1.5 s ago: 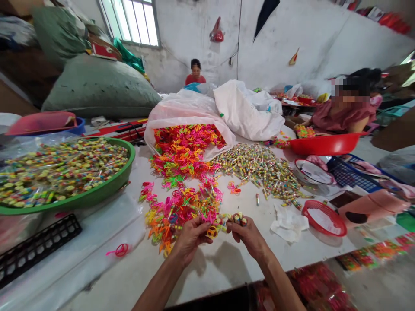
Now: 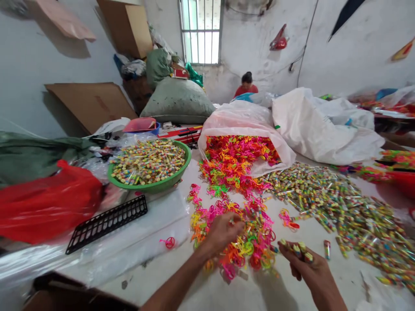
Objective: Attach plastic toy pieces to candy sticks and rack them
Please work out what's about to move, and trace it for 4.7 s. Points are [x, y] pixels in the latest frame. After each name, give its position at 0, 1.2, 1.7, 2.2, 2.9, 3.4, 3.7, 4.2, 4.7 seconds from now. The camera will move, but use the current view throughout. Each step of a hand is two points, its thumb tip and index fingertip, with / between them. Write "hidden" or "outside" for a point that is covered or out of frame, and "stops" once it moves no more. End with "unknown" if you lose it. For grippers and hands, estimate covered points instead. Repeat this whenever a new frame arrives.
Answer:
handful of candy sticks: [298, 251] [285, 253] [281, 266] [288, 246] [271, 252] [274, 247] [277, 250] [282, 260] [277, 257]
green and pink toy bicycle: hidden hidden hidden hidden [228, 250] [241, 249] [248, 248] [250, 259] hidden
left hand: [241, 219]/[241, 221] [253, 252]/[246, 237] [252, 253]/[249, 246] [213, 197]/[212, 194] [232, 234]/[234, 230] [243, 242]/[240, 236] [246, 247]/[244, 243] [251, 252]/[249, 251] [205, 212]/[211, 209]
right hand: [281, 246]/[282, 247] [268, 248]/[269, 252] [262, 253]/[267, 260] [274, 243]/[280, 242] [255, 247]/[255, 250] [259, 244]/[259, 245] [261, 245]/[261, 249] [263, 255]/[263, 254] unknown

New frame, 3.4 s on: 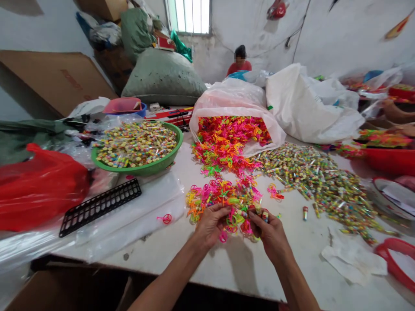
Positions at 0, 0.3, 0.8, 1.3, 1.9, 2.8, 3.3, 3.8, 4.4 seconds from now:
handful of candy sticks: [262, 213] [264, 216] [268, 223] [264, 221] [259, 217] [259, 221] [250, 226] [269, 214] hidden
green and pink toy bicycle: [232, 218] [239, 216] [240, 224] hidden hidden hidden hidden hidden hidden
pink toy bicycle: hidden hidden hidden hidden [196, 192] [231, 224] [226, 224] hidden hidden
yellow toy bicycle: hidden hidden hidden hidden hidden [196, 186] [196, 186] [196, 186] [214, 207]
left hand: [234, 211]/[232, 207] [237, 215]/[235, 213] [242, 219]/[239, 219] [198, 190]/[205, 187] [197, 196]/[203, 192] [233, 221]/[233, 214] [231, 225]/[229, 219] [193, 183]/[199, 185] [213, 203]/[216, 201]
right hand: [248, 212]/[248, 214] [251, 213]/[250, 216] [252, 220]/[251, 220] unknown

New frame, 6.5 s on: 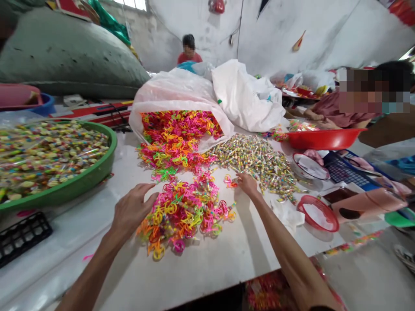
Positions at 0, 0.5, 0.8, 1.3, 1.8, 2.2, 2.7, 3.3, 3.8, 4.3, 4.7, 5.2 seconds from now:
pile of toy bicycles with candy sticks: [185, 214] [181, 209] [166, 217] [161, 220] [159, 233] stops
green toy bicycle: hidden hidden hidden hidden hidden hidden [169, 167] [187, 216] [194, 215] [201, 211] hidden hidden
green toy bicycle: hidden hidden hidden hidden hidden hidden hidden hidden hidden [155, 177] [146, 177] [135, 176]
left hand: [156, 193]/[156, 186] [225, 199]/[223, 186] [209, 214]/[215, 205] [208, 223]/[212, 218] [212, 199]/[214, 188] [169, 169]/[171, 171] [177, 167]/[171, 164] [191, 221]/[191, 208] [195, 221]/[195, 208] [202, 213]/[201, 204] [169, 168]/[167, 168] [136, 172]/[140, 173]
right hand: [241, 179]/[235, 175] [220, 171]/[215, 168] [222, 179]/[221, 179] [210, 179]/[211, 178] [223, 197]/[226, 196] [222, 190]/[220, 190] [228, 190]/[227, 188] [203, 216]/[199, 214] [209, 217]/[207, 211] [212, 213]/[209, 210] [253, 187]/[255, 190] [241, 191]/[240, 189]

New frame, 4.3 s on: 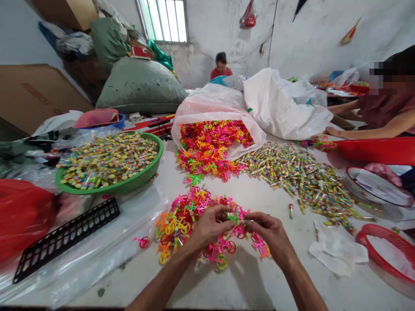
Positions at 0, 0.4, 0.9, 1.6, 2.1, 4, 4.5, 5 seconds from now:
green toy bicycle: [193, 180] [187, 179] [179, 177] [231, 219] [238, 223] hidden hidden hidden
lime green and pink toy bicycle: hidden hidden hidden hidden hidden [221, 209] [240, 221] [250, 242]
left hand: [235, 219]/[233, 210] [202, 173]/[201, 172] [179, 174]/[181, 175] [232, 223]/[227, 213] [237, 227]/[233, 226] [222, 184]/[225, 193] [247, 218]/[244, 218] [252, 245]/[256, 242]
right hand: [245, 221]/[241, 217] [290, 202]/[293, 205] [277, 204]/[275, 201] [244, 210]/[245, 206] [250, 232]/[247, 227] [283, 211]/[280, 211] [256, 224]/[253, 224] [263, 238]/[256, 240]

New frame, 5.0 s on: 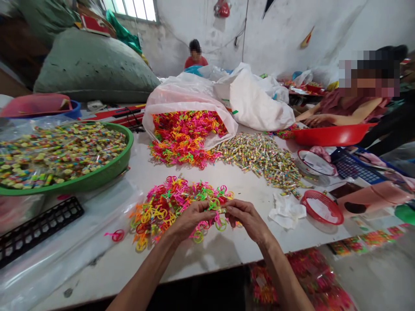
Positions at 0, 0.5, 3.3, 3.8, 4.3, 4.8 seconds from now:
black plastic slotted rack: [39, 231] [39, 231] hidden [159, 228] [171, 258] [186, 263]
lime green and pink toy bicycle: [217, 213] [219, 219] [213, 211] [222, 207] [193, 223] [178, 215]
right hand: [228, 207]/[223, 210] [230, 217]/[225, 214] [225, 214]/[224, 217] [219, 217]/[221, 217] [190, 231]/[190, 230] [187, 219]/[184, 218]

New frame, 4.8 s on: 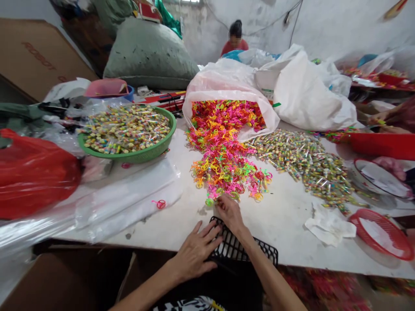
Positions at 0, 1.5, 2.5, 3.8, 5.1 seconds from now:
black plastic slotted rack: [237, 245] [227, 223] [228, 219] [234, 222] [236, 225]
lime green and pink toy bicycle: [211, 200] [199, 217] [199, 216] [202, 239] [201, 247]
bunch of pink toy bicycles: hidden hidden hidden [219, 205] [227, 226]
left hand: [212, 264]/[223, 241] [198, 219]/[200, 208] [199, 215]/[203, 213] [205, 208]/[204, 192] [209, 210]/[212, 195]
right hand: [220, 205]/[217, 204] [228, 184]/[229, 188] unknown

